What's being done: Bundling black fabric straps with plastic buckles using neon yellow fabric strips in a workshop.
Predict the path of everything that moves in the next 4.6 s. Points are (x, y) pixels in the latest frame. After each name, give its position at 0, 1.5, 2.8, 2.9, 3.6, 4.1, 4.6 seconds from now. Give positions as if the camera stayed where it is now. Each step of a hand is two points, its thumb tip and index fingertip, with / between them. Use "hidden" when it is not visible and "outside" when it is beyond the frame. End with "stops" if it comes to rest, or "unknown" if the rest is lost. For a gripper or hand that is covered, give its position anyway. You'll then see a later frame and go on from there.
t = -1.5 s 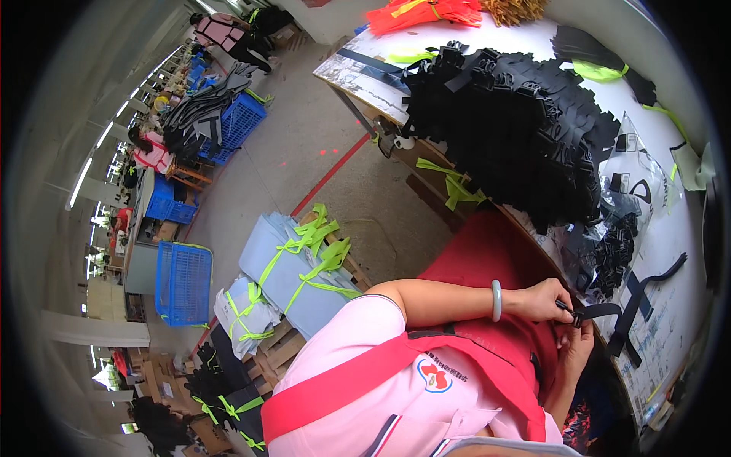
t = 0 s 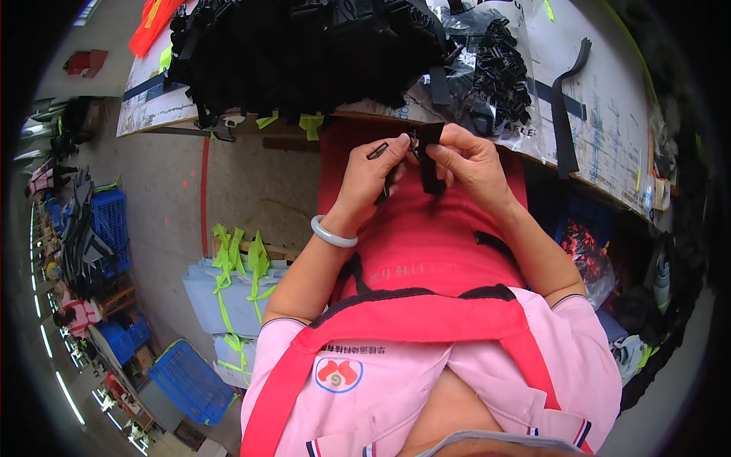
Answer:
black webbing strap: (429, 160) (335, 137) (302, 48) hidden hidden hidden hidden
black plastic buckle: (412, 139) (394, 139) hidden hidden hidden hidden hidden
black plastic buckle: hidden hidden hidden hidden (411, 178) (420, 175) (436, 183)
left hand: (405, 142)/(414, 150) (379, 148)/(387, 151) (277, 52)/(277, 41) (320, 93)/(322, 77) (400, 176)/(419, 187) (409, 174)/(418, 182) (430, 173)/(436, 181)
right hand: (432, 151)/(424, 144) (414, 177)/(417, 180) (348, 62)/(340, 57) (349, 82)/(340, 74) (425, 165)/(418, 166) (554, 170)/(564, 167) (559, 157)/(566, 159)

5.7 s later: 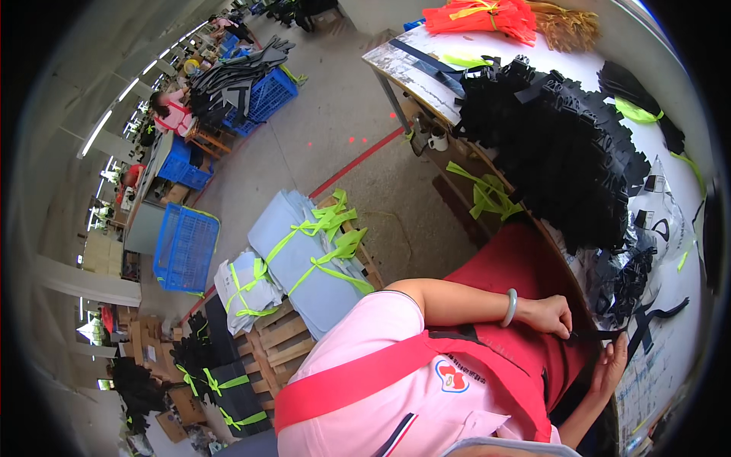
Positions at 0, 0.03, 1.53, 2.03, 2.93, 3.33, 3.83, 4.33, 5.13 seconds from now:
black webbing strap: (608, 335) (612, 335) (557, 300) (582, 302) (550, 311) (543, 241) (595, 249) (587, 151) hidden
black plastic buckle: (570, 336) (568, 336) (565, 278) (559, 273) (558, 274) (548, 273) (503, 264) (569, 114) hidden
left hand: (564, 336)/(564, 335) (561, 335)/(562, 334) (559, 281)/(565, 274) (556, 273)/(552, 280) (550, 274)/(552, 277) (537, 266)/(539, 271) (511, 253)/(513, 259) (568, 118)/(567, 111) (544, 286)/(536, 301)
right hand: (623, 338)/(621, 331) (631, 340)/(629, 331) (572, 299)/(567, 289) (591, 315)/(597, 304) (569, 287)/(563, 286) (544, 298)/(539, 305) (664, 226)/(665, 228) (626, 198)/(621, 190) (551, 307)/(554, 293)

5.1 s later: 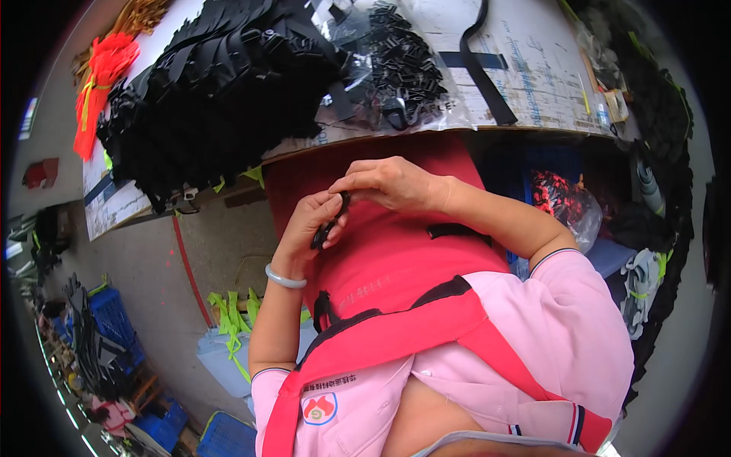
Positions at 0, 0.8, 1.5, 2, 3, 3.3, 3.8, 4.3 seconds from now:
black webbing strap: (475, 69) (451, 67) (485, 92) (384, 185) (445, 143) (393, 204) (370, 193) (246, 107)
black plastic buckle: (343, 200) (417, 145) (336, 185) (367, 143) (335, 154) (341, 156) (339, 153) (226, 261)
left hand: (332, 191)/(348, 202) (409, 155)/(416, 146) (337, 193)/(336, 187) (361, 155)/(365, 144) (331, 154)/(338, 168) (339, 159)/(345, 165) (340, 169)/(340, 160) (218, 267)/(222, 255)
right hand: (361, 191)/(344, 183) (445, 130)/(441, 140) (490, 62)/(472, 68) (386, 157)/(386, 172) (587, 85)/(550, 63) (377, 162)/(381, 171) (359, 151)/(359, 161) outside

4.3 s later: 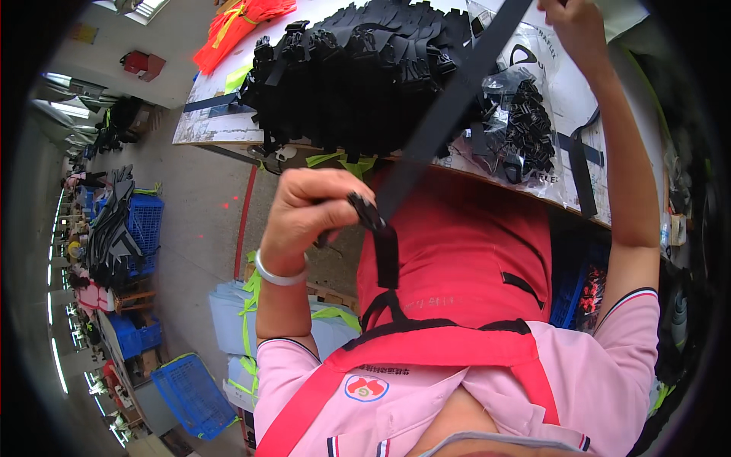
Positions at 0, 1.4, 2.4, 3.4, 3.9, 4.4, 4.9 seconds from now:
black webbing strap: hidden (582, 153) (582, 153) (586, 149) (561, 188) (543, 193) (485, 225)
black plastic buckle: hidden (431, 233) hidden (492, 211) (497, 224) (451, 229) (475, 185)
left hand: (355, 214)/(365, 205) (431, 198)/(451, 219) (427, 193)/(439, 207) (493, 212)/(497, 218) (497, 231)/(500, 228) (453, 236)/(455, 230) (474, 199)/(480, 195)
right hand: outside (435, 238)/(431, 228) (437, 229)/(440, 222) (578, 211)/(584, 201) (515, 223)/(505, 218) (596, 168)/(583, 164) (490, 208)/(483, 213)

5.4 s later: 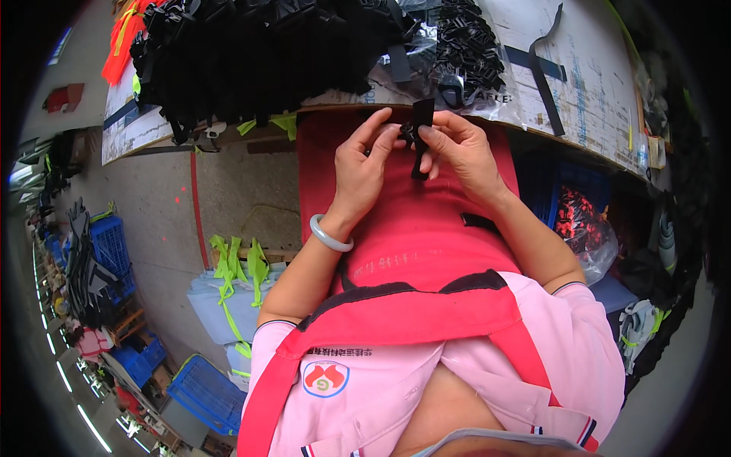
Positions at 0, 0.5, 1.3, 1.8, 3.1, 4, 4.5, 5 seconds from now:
black webbing strap: (421, 139) (494, 147) (418, 168) (261, 13) hidden hidden hidden hidden
black webbing strap: (538, 71) (538, 71) (538, 71) (538, 71) (544, 52) (489, 116) (393, 163) (386, 156)
black plastic buckle: (408, 133) (381, 117) (385, 124) (169, 144) hidden hidden hidden hidden
black plastic buckle: hidden hidden hidden hidden (392, 156) (383, 179) (387, 119) (388, 133)
left hand: (395, 133)/(400, 122) (382, 121)/(385, 127) (384, 137)/(383, 126) (168, 139)/(178, 120) (388, 159)/(394, 153) (381, 183)/(383, 174) (384, 134)/(387, 118) (380, 136)/(383, 130)
right hand: (427, 129)/(418, 124) (602, 74)/(579, 52) (400, 127)/(403, 139) unknown

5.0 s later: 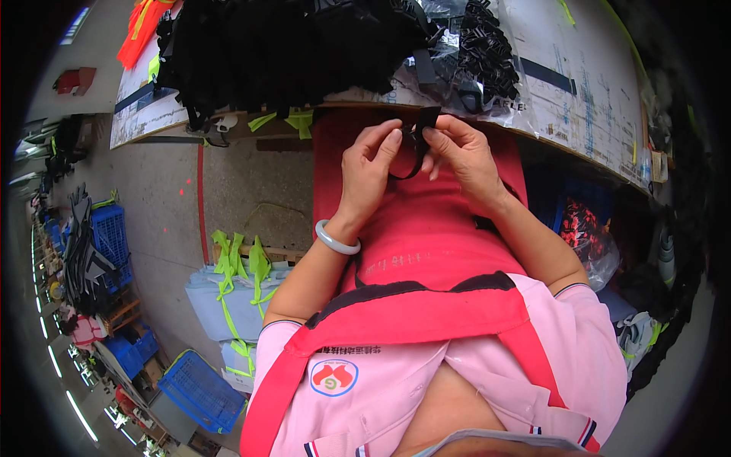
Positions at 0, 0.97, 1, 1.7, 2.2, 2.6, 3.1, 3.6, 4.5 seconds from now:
black webbing strap: (418, 149) (423, 180) (424, 180) (381, 145) outside hidden hidden hidden hidden
black plastic buckle: (410, 133) (384, 121) (384, 121) (394, 169) outside hidden hidden hidden hidden
clear plastic bag of black buckles: (480, 59) (480, 59) (480, 59) (480, 59) (480, 59) (480, 59) (481, 32) (503, 56) (542, 52)
left hand: (402, 135)/(405, 129) (385, 132)/(383, 124) (384, 132)/(382, 123) (381, 176)/(388, 164) outside (199, 8)/outside (467, 66)/(476, 48) (435, 57)/(433, 46) (427, 57)/(432, 51)
right hand: (430, 134)/(418, 128) (416, 140)/(415, 148) (416, 139)/(415, 147) (413, 85)/(416, 92) outside (490, 27)/(494, 6) (503, 50)/(513, 28) (579, 70)/(576, 60) (457, 32)/(457, 17)

